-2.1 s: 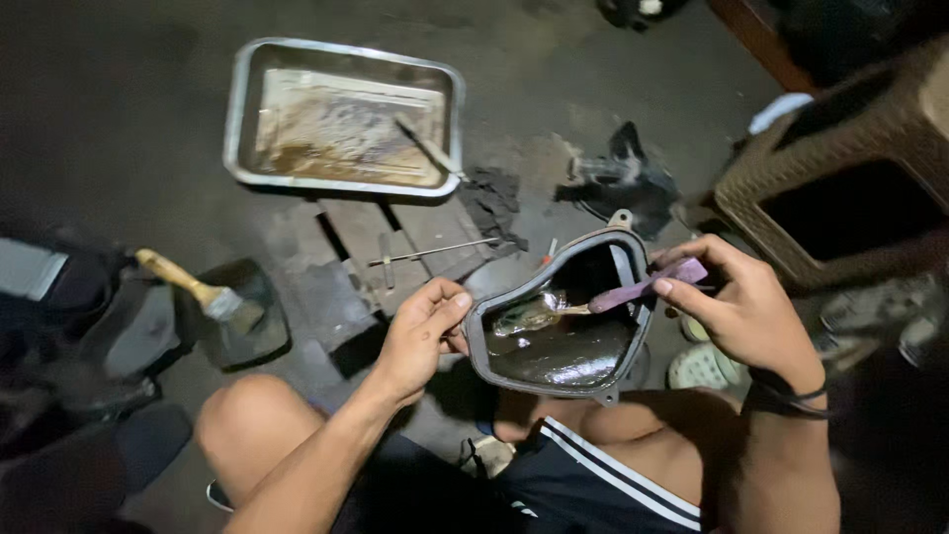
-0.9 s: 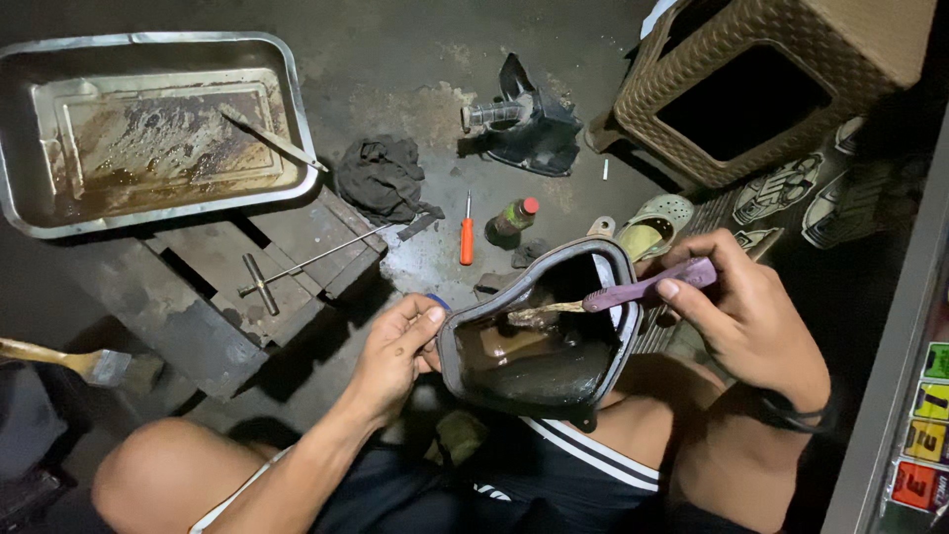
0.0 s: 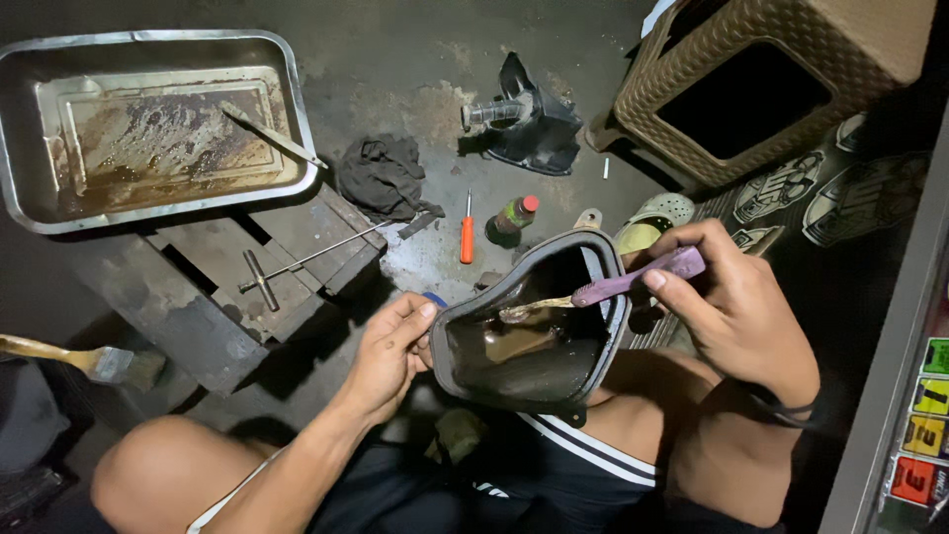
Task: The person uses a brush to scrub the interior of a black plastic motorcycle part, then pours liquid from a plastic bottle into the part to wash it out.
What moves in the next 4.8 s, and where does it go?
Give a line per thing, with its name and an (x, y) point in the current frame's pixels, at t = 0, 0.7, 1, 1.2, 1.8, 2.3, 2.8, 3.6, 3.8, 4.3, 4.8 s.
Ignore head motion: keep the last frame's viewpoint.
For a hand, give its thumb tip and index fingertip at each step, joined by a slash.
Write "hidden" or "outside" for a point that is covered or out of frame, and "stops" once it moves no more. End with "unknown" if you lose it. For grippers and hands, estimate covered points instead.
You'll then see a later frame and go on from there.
black plastic air filter housing: (531, 326) (512, 311) (496, 317) (480, 321) (458, 322) (433, 302) (429, 306) (426, 300) (424, 300) (427, 300) (419, 297)
purple-handled toothbrush: (596, 292) (542, 273) (504, 270) (475, 275) (441, 283) (447, 312) (474, 314) (444, 339) stops
left hand: (432, 309)/(433, 324) (452, 333)/(455, 310) (450, 352)/(447, 310) (459, 363)/(462, 332) (458, 380)/(450, 339) (436, 372)/(428, 331) (429, 371)/(425, 336) (426, 366)/(418, 325) stops
right hand: (651, 276)/(657, 253) (568, 242)/(581, 223) (511, 236)/(528, 213) (466, 252)/(481, 226) (426, 254)/(435, 233) (424, 330)/(463, 336) (476, 326)/(505, 337) (476, 377)/(472, 357) (478, 374)/(470, 356) (470, 390)/(464, 367) (475, 379)/(470, 369)

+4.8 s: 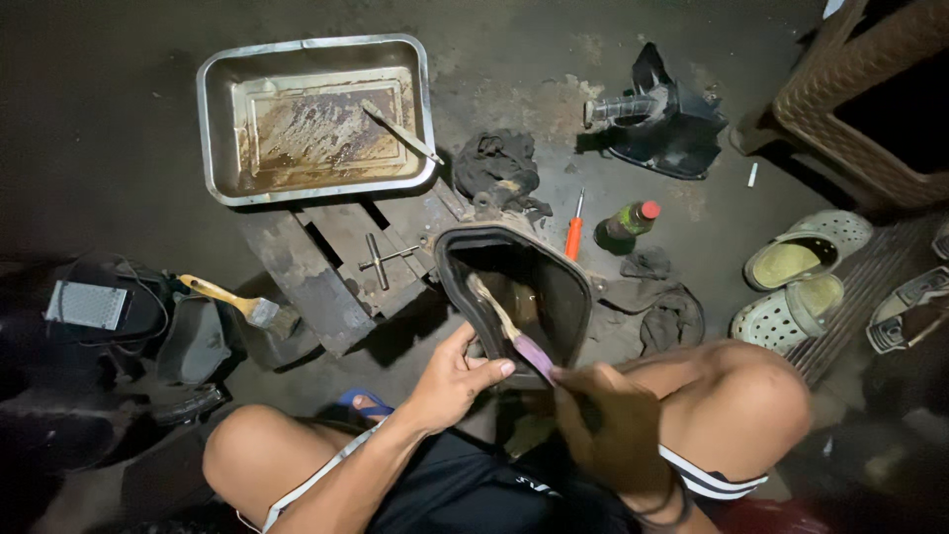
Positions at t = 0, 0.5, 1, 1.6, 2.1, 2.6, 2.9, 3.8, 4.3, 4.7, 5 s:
black plastic air filter housing: (513, 295) (526, 298) (530, 300) (539, 306) (544, 311) (546, 308) (544, 311) (543, 312) (540, 315) stops
purple-handled toothbrush: (526, 346) (527, 343) (528, 354) (546, 335) (541, 347) (536, 323) (533, 324) (558, 328) (581, 329) (546, 332) (551, 342)
left hand: (510, 365)/(507, 325) (516, 371)/(517, 324) (521, 372)/(520, 332) (524, 377)/(527, 346) (527, 384)/(529, 344) (530, 388)/(531, 350) (529, 391)/(528, 338) (528, 389)/(526, 358) (525, 384)/(525, 355) (534, 393)/(533, 353) (532, 394)/(529, 357)
right hand: (557, 389)/(553, 378) (553, 387)/(549, 373) (549, 404)/(527, 356) (563, 367)/(562, 362) (567, 385)/(566, 370) (546, 344)/(561, 353) (541, 344)/(553, 347) (573, 337)/(582, 348) (586, 348)/(591, 326) (544, 351)/(539, 321) (549, 370)/(539, 334)

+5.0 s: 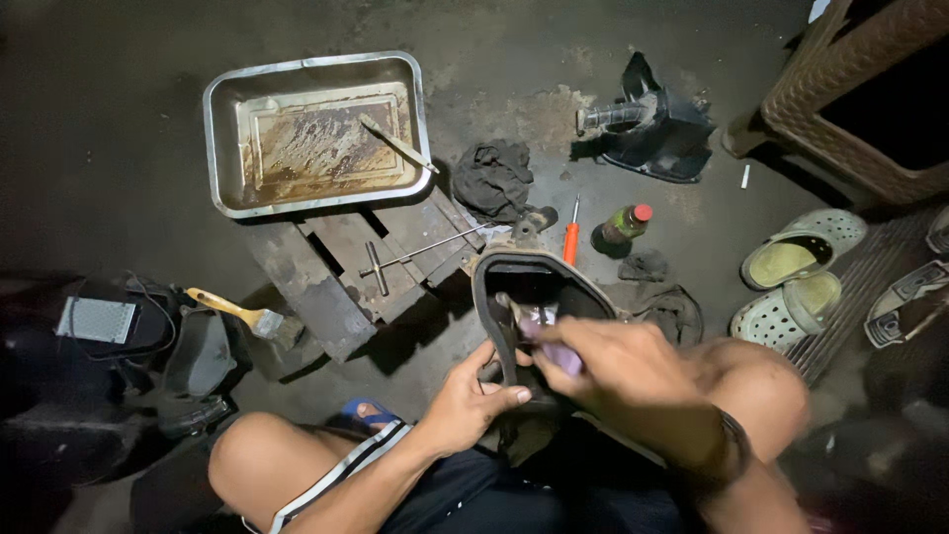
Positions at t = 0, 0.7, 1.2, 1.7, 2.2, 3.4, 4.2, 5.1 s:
purple-handled toothbrush: (544, 340) (544, 332) (533, 329) (536, 346) (539, 317) (517, 302) (514, 306) (526, 327)
left hand: (529, 393)/(526, 357) (530, 394)/(528, 355) (530, 396)/(529, 350) (517, 392)/(516, 351) (518, 390)/(517, 345) (519, 390)/(516, 341) (515, 391)/(512, 350) (514, 389)/(509, 342)
right hand: (543, 366)/(532, 332) (537, 346)/(536, 322) (526, 340)/(525, 312) (533, 380)/(545, 376) (547, 343)/(556, 339) (536, 337)/(522, 300) (543, 335)/(534, 325) (541, 354)/(540, 346)

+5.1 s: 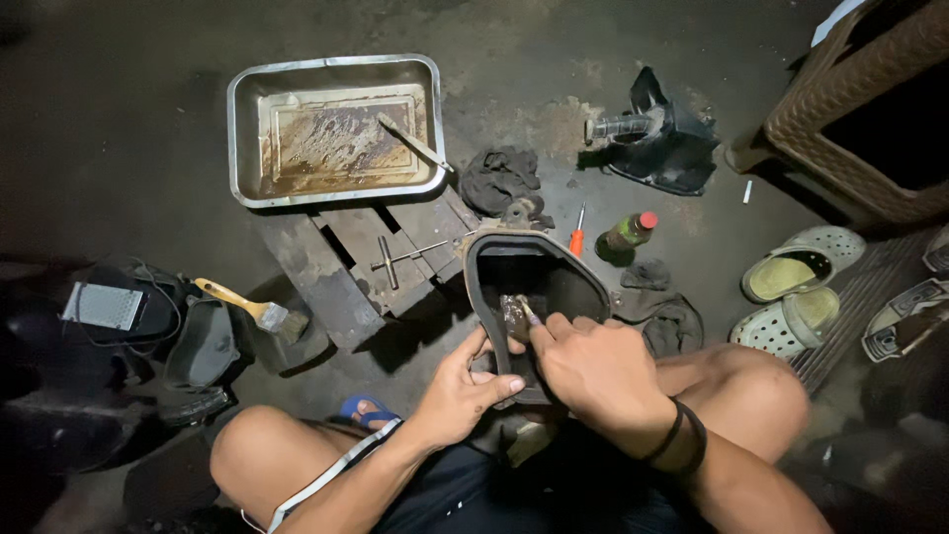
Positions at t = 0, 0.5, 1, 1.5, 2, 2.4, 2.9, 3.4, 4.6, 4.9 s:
black plastic air filter housing: (534, 304) (530, 303) (533, 305) (536, 304) (530, 295) (531, 300) (527, 291) (521, 286) (456, 263) (297, 268)
purple-handled toothbrush: (534, 322) (549, 355) (552, 363) (536, 344) (561, 395) (566, 388) (578, 391) (569, 398) (471, 320) (348, 320)
left hand: (521, 381)/(517, 336) (517, 374)/(516, 339) (519, 379)/(516, 341) (521, 381)/(518, 343) (519, 375)/(513, 334) (518, 379)/(511, 335) (517, 371)/(507, 330) (514, 368)/(498, 316) (438, 375)/(411, 294) (327, 374)/(270, 309)
right hand: (548, 349)/(547, 341) (544, 370)/(572, 392) (561, 394)/(572, 396) (542, 378)/(564, 373) (590, 450)/(557, 401) (629, 445)/(589, 415) (601, 448)/(579, 416) (618, 459)/(606, 442) (484, 343)/(519, 326) (399, 319)/(385, 300)

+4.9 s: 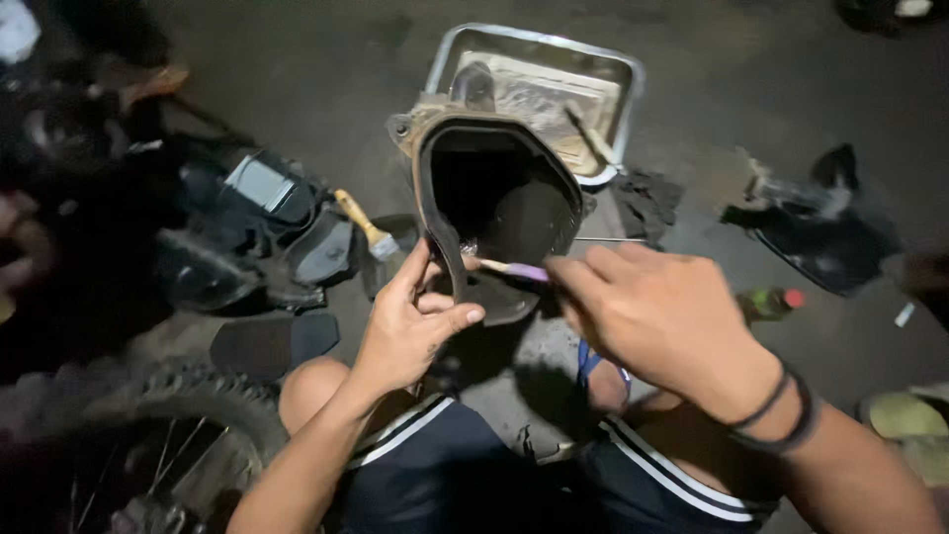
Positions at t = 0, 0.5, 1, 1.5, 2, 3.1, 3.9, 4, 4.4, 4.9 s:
black plastic air filter housing: (492, 208) (420, 206) (414, 212) (383, 205) (391, 204) (411, 205) (429, 206) (420, 202) (414, 193) (408, 198)
purple-handled toothbrush: (523, 271) (507, 260) (479, 262) (515, 249) (525, 254) (493, 256) (499, 246) (497, 249) (504, 251) (522, 246)
left hand: (478, 309)/(450, 232) (437, 301)/(376, 238) (435, 298)/(388, 248) (402, 282)/(383, 251) (380, 282)/(388, 248) (401, 286)/(383, 252) (412, 290)/(389, 253) (406, 285)/(387, 248) (405, 278)/(395, 244) (415, 286)/(375, 251)
right hand: (569, 291)/(565, 269) (542, 264)/(558, 252) (501, 274)/(535, 264) (539, 253)/(581, 248) (545, 250)/(570, 234) (515, 254)/(533, 233) (520, 245)/(535, 222) (520, 248)/(532, 225) (528, 249)/(541, 223) (542, 244)/(560, 225)

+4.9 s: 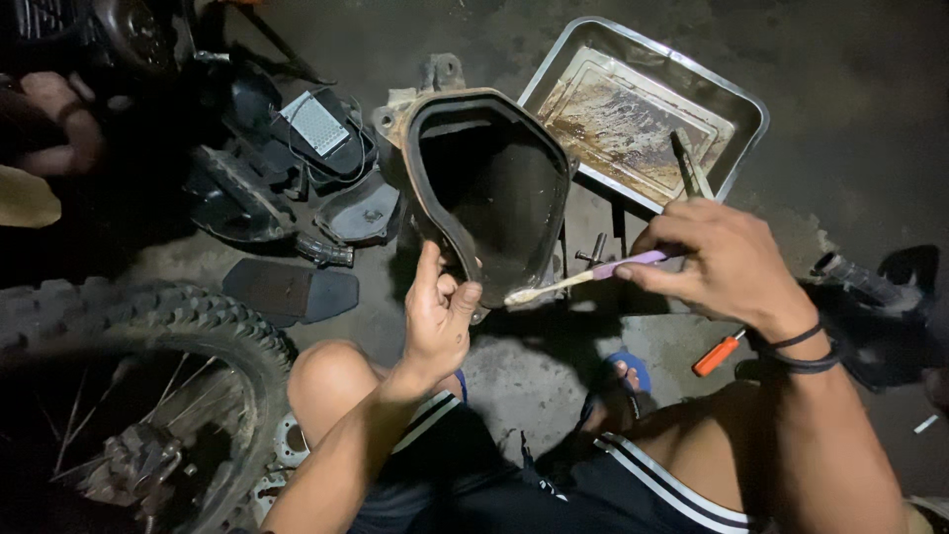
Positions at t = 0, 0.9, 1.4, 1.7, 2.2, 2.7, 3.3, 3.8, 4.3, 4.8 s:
black plastic air filter housing: (483, 194) (474, 192) (473, 188) (475, 191) (470, 193) (479, 199) (472, 201) (465, 201) (481, 204) (483, 210)
purple-handled toothbrush: (599, 273) (595, 264) (613, 248) (613, 252) (625, 244) (626, 254) (605, 271) (599, 264) (531, 276) (518, 258)
right hand: (625, 278)/(643, 259) (612, 263)/(626, 250) (646, 256)/(680, 229) (643, 263)/(678, 231) (651, 261)/(684, 230) (658, 261)/(689, 236) (626, 280)/(680, 274) (615, 279)/(675, 284) (548, 288)/(577, 276) (558, 264)/(557, 256)

